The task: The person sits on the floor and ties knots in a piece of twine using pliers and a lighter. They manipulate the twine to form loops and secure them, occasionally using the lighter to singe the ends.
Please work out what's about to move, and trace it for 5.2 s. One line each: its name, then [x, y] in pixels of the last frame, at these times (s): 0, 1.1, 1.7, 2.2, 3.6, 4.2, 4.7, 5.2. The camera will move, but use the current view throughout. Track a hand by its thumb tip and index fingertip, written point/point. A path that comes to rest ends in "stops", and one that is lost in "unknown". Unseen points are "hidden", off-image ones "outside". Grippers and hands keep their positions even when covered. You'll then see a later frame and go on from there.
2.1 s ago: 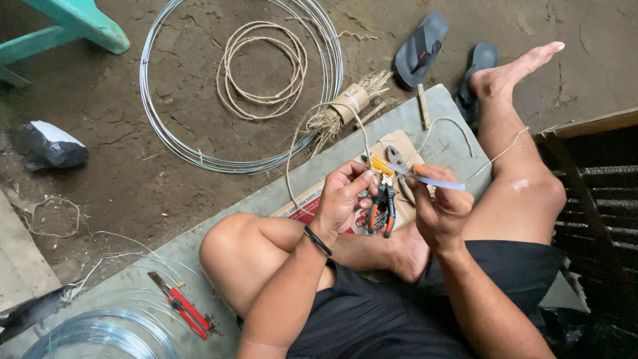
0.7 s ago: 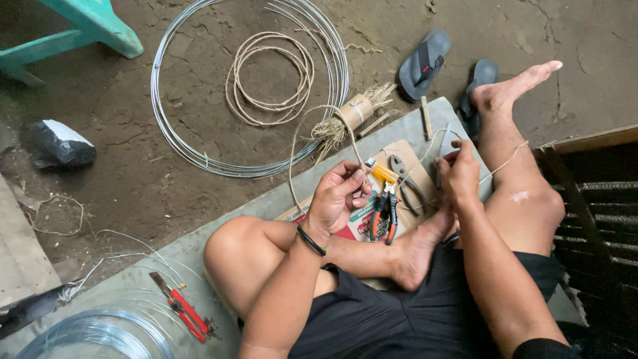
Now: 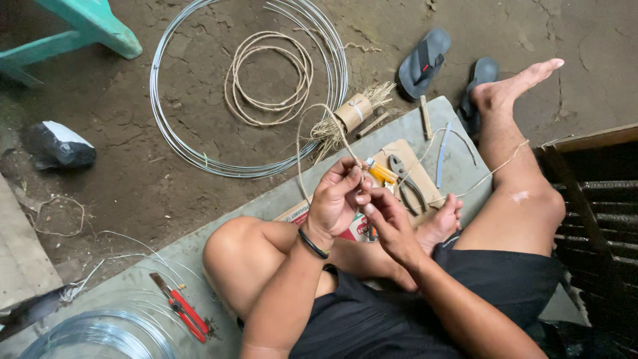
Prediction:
twine-wrapped wire hoop: [331, 168] [281, 221] [287, 219] [292, 217] [293, 215] [281, 232] [282, 231] [295, 215]
left hand: [354, 170]/[359, 167] [329, 184]/[338, 184] [319, 179]/[336, 174] [342, 172]/[345, 174] [344, 184]/[353, 153] [334, 201]/[350, 186] [339, 205]/[351, 190] [350, 186]/[368, 167]
right hand: [366, 208]/[362, 198] [363, 213]/[361, 215] [365, 207]/[364, 213] [371, 207]/[368, 211] [369, 225]/[364, 232] [362, 236]/[360, 240] [362, 235]/[359, 238] [373, 224]/[368, 228]

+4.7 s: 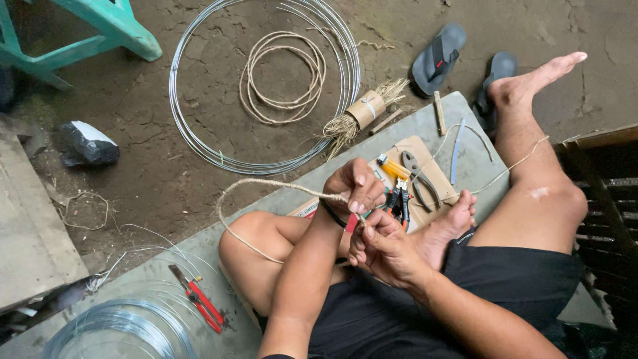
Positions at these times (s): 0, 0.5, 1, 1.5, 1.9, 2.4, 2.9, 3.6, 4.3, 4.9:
twine-wrapped wire hoop: [293, 223] [305, 209] [349, 168] [358, 172] [299, 226] [308, 211] [322, 197] [335, 187] [339, 185] [318, 196]
left hand: [347, 198]/[359, 183] [358, 180]/[375, 161] [352, 188]/[369, 170] [359, 195]/[369, 195] [349, 194]/[354, 200] [346, 204]/[378, 163] [354, 183]/[359, 180] [333, 153]/[339, 170] [369, 168]/[372, 160] [378, 163]/[382, 176]
right hand: [371, 229]/[368, 232] [382, 218]/[377, 222] [396, 223]/[397, 219] [375, 244]/[380, 237] [384, 226]/[380, 229] [384, 224]/[383, 227] [385, 229]/[383, 227] [394, 217]/[391, 216] stops

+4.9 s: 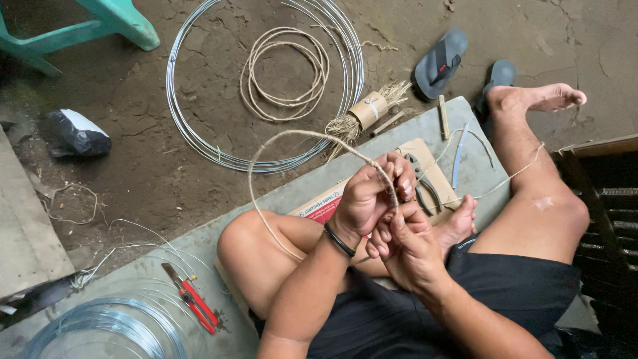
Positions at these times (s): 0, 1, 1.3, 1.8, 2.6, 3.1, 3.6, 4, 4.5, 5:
twine-wrapped wire hoop: [324, 197] [334, 199] [316, 216] [308, 226] [393, 122] [431, 170] [411, 130] [404, 111] [407, 113] [401, 116]
left hand: [387, 166]/[390, 179] [373, 170]/[384, 172] [355, 192]/[365, 205] [363, 206]/[369, 209] [337, 161]/[336, 137] [369, 167]/[364, 164] [363, 163]/[375, 165] [348, 158]/[359, 166] [348, 161]/[359, 169] [342, 157]/[352, 166]
right hand: [402, 218]/[395, 223] [406, 220]/[398, 224] [396, 236]/[385, 237] [391, 244]/[379, 246] [427, 191]/[433, 179] [417, 193]/[412, 169] [445, 176]/[442, 170] [443, 172]/[434, 170] [427, 179]/[430, 172] [428, 181]/[429, 174]

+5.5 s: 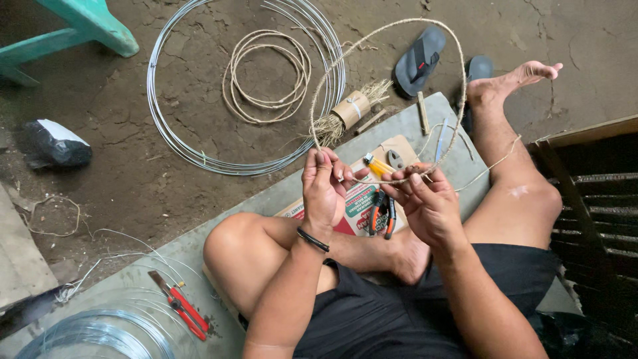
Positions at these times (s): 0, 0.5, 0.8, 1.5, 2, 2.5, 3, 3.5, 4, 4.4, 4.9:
twine-wrapped wire hoop: [388, 101] [383, 112] [396, 107] [404, 103] [393, 108] [394, 132] [373, 163] [378, 188] [383, 203] [386, 201] [387, 216]
left hand: [321, 153]/[333, 161] [321, 150]/[334, 154] [363, 169]/[374, 163] [361, 168]/[371, 171] [352, 167]/[353, 147] [321, 149]/[334, 142] [307, 148]/[319, 150] [318, 153]/[323, 163] [340, 164]/[347, 172] [338, 164]/[341, 175] [359, 172]/[368, 172]
right hand: [417, 178]/[413, 170] [416, 174]/[412, 170] [422, 174]/[420, 169] [420, 176]/[415, 171] [414, 179]/[409, 173] [458, 164]/[442, 164] [442, 176]/[425, 184] [451, 170]/[451, 194] [441, 175]/[431, 190] [448, 167]/[443, 184] [437, 176]/[425, 175]

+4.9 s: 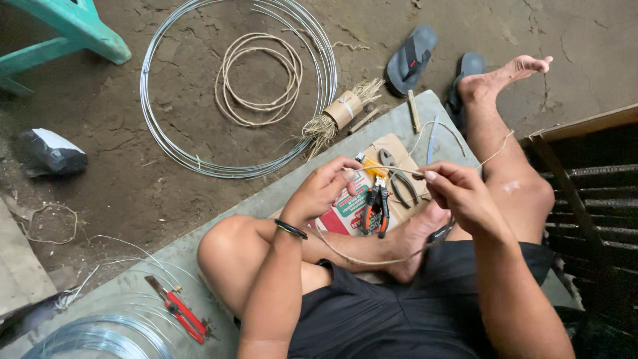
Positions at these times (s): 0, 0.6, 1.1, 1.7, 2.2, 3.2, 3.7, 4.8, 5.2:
twine-wrapped wire hoop: [381, 215] [382, 222] [379, 224] [380, 215] [375, 219] [371, 206] [375, 198] [373, 214] [379, 213]
left hand: [352, 172]/[361, 172] [364, 179]/[371, 189] [367, 178]/[377, 173] [353, 175]/[362, 174] [358, 171]/[368, 165] [341, 161]/[348, 160] [340, 159]/[347, 162] [347, 167]/[355, 170] [351, 168]/[357, 164]
right hand: [429, 175]/[418, 174] [399, 167]/[404, 163] [381, 171]/[388, 170] [401, 162]/[403, 160] [387, 168]/[386, 163] [427, 167]/[416, 175] [434, 161]/[428, 177] [414, 165]/[402, 177] [408, 166]/[400, 161]

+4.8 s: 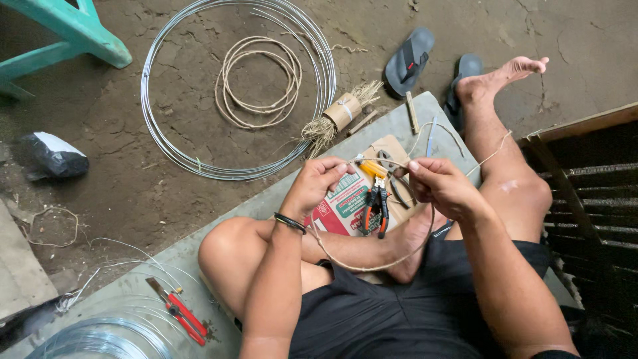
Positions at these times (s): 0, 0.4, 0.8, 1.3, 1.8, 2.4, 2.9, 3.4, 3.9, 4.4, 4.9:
twine-wrapped wire hoop: [372, 213] [377, 212] [379, 219] [383, 192] [374, 202] [376, 219] stops
left hand: [345, 167]/[353, 169] [350, 168]/[355, 164] [354, 173]/[358, 176] [341, 165]/[349, 165] [333, 160]/[338, 158] [350, 168]/[354, 171] [343, 167]/[348, 168] [355, 170]/[358, 171] [345, 168]/[351, 171] [355, 169]/[362, 169] [346, 167]/[354, 166]
right hand: [412, 165]/[400, 177] [406, 166]/[398, 161] [401, 168]/[395, 171] [441, 162]/[430, 165] [430, 171]/[418, 167] [401, 173]/[395, 176] [407, 170]/[395, 167] [402, 166]/[399, 164] [404, 162]/[404, 179] [397, 166]/[392, 176] [415, 175]/[400, 174]

